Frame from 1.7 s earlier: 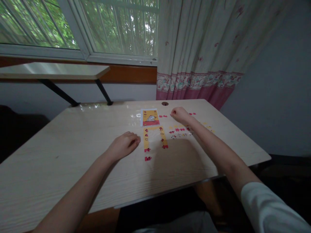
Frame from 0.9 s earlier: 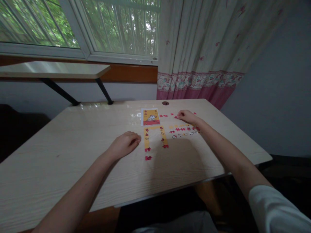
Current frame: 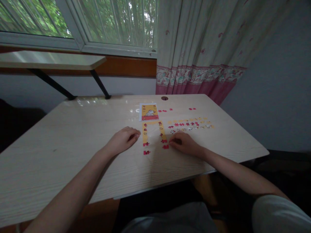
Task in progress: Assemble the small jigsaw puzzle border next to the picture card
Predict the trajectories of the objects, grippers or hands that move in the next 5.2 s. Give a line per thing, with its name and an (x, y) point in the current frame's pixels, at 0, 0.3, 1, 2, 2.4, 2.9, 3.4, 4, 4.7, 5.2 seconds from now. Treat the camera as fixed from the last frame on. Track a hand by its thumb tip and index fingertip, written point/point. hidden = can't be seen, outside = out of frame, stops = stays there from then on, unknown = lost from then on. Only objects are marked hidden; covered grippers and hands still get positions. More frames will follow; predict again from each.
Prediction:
left hand: (138, 136)/(140, 136) (139, 136)/(140, 136) (139, 136)/(141, 135) (144, 141)/(147, 135) (143, 139)/(145, 135) (147, 149)/(136, 148) (148, 152)/(137, 150) (144, 147)/(134, 148) (145, 150)/(134, 149) (143, 145)/(131, 145)
right hand: (170, 144)/(170, 144) (168, 149)/(168, 147) (168, 150)/(168, 149) (168, 146)/(163, 143) (168, 146)/(163, 142) (167, 149)/(166, 147) (167, 149)/(166, 148) (167, 149)/(166, 148) (167, 149)/(166, 148) (166, 112)/(162, 113)

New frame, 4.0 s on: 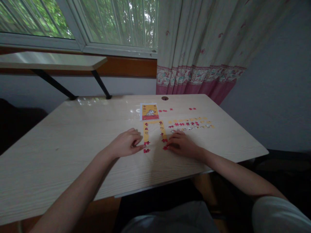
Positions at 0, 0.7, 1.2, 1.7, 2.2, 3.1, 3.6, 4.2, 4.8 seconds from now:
red edge puzzle piece: (161, 111) (161, 111) (161, 111) (160, 111) (158, 117) (149, 135) (147, 140) (146, 146) (147, 147)
left hand: (145, 146)/(135, 147) (145, 149)/(135, 148) (143, 144)/(132, 145) (142, 142)/(131, 144) (144, 140)/(137, 143) (147, 136)/(146, 139) (145, 140)/(145, 139) (147, 153)/(143, 139) (146, 152)/(143, 140)
right hand: (167, 148)/(167, 147) (168, 148)/(166, 147) (166, 112)/(162, 113) (162, 113)/(160, 112) (159, 118)/(159, 118) (152, 137)/(151, 134) (151, 142)/(149, 140) (150, 149)/(148, 147) (151, 152)/(148, 151)

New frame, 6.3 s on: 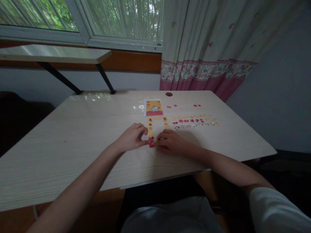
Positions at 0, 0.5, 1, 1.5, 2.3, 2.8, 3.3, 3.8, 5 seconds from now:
red edge puzzle piece: (195, 106) (195, 106) (195, 106) (195, 106) (195, 106) (195, 106) (195, 106) (195, 106) (174, 129)
left hand: (150, 142)/(145, 136) (151, 141)/(148, 133) (150, 146)/(150, 127) (151, 146)/(150, 127) (151, 145)/(150, 127) (151, 145)/(150, 126) (151, 145)/(149, 126) (150, 144)/(149, 126) (168, 165)/(171, 153)
right hand: (158, 147)/(153, 146) (163, 136)/(160, 134) (170, 146)/(166, 128) (169, 144)/(165, 128) (171, 142)/(166, 128) (172, 142)/(167, 128) (185, 116)/(182, 114) (194, 106)/(196, 107) (174, 130)/(174, 128)

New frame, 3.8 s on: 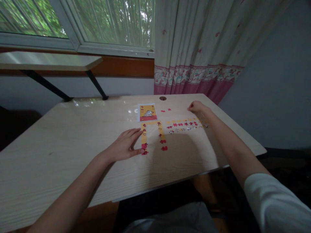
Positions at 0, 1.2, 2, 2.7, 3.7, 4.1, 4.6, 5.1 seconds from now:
red edge puzzle piece: (189, 109) (167, 134) (163, 142) (164, 144) stops
left hand: (144, 151)/(143, 132) (163, 172)/(166, 159) (169, 183)/(171, 160) (169, 185)/(170, 160) (170, 182)/(166, 161) (171, 182)/(166, 160) (171, 183)/(168, 163) (172, 183)/(169, 163)
right hand: (188, 109)/(190, 110) (168, 135)/(168, 132) (164, 145)/(163, 144) (165, 138)/(163, 140) (168, 145)/(168, 146) (167, 145)/(167, 145) (167, 150)/(167, 147) (166, 145)/(168, 146)

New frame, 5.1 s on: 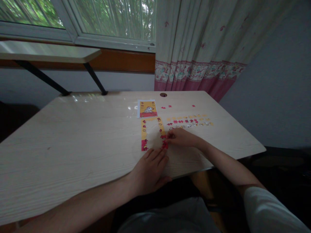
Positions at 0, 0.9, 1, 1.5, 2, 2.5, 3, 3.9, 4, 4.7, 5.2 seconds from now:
left hand: (171, 179)/(168, 159) (170, 175)/(168, 157) (170, 175)/(168, 157) (170, 175)/(168, 156) (170, 175)/(168, 157) (170, 175)/(168, 156) (155, 150)/(158, 142) (145, 136)/(146, 123) (146, 141)/(146, 124) (147, 142)/(146, 123) (144, 143)/(143, 123)
right hand: (166, 142)/(168, 143) (164, 139)/(166, 136) (164, 139)/(166, 136) (165, 134)/(165, 134) (165, 135)/(164, 134) (165, 140)/(163, 135) (166, 134)/(163, 127) (162, 135)/(158, 121) (163, 140)/(159, 121) (163, 143)/(158, 123) (175, 117)/(173, 112)

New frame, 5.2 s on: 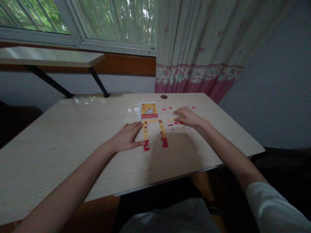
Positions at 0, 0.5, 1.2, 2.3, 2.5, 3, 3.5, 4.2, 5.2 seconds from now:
red edge puzzle piece: (171, 108) (171, 108) (173, 112) (152, 146) stops
right hand: (176, 119)/(173, 113) (173, 109)/(171, 107) (174, 114)/(174, 114) (153, 146)/(152, 146) (152, 147)/(151, 146) (152, 147)/(152, 148) (156, 147)/(155, 147) (192, 109)/(190, 107) (194, 111)/(194, 111)

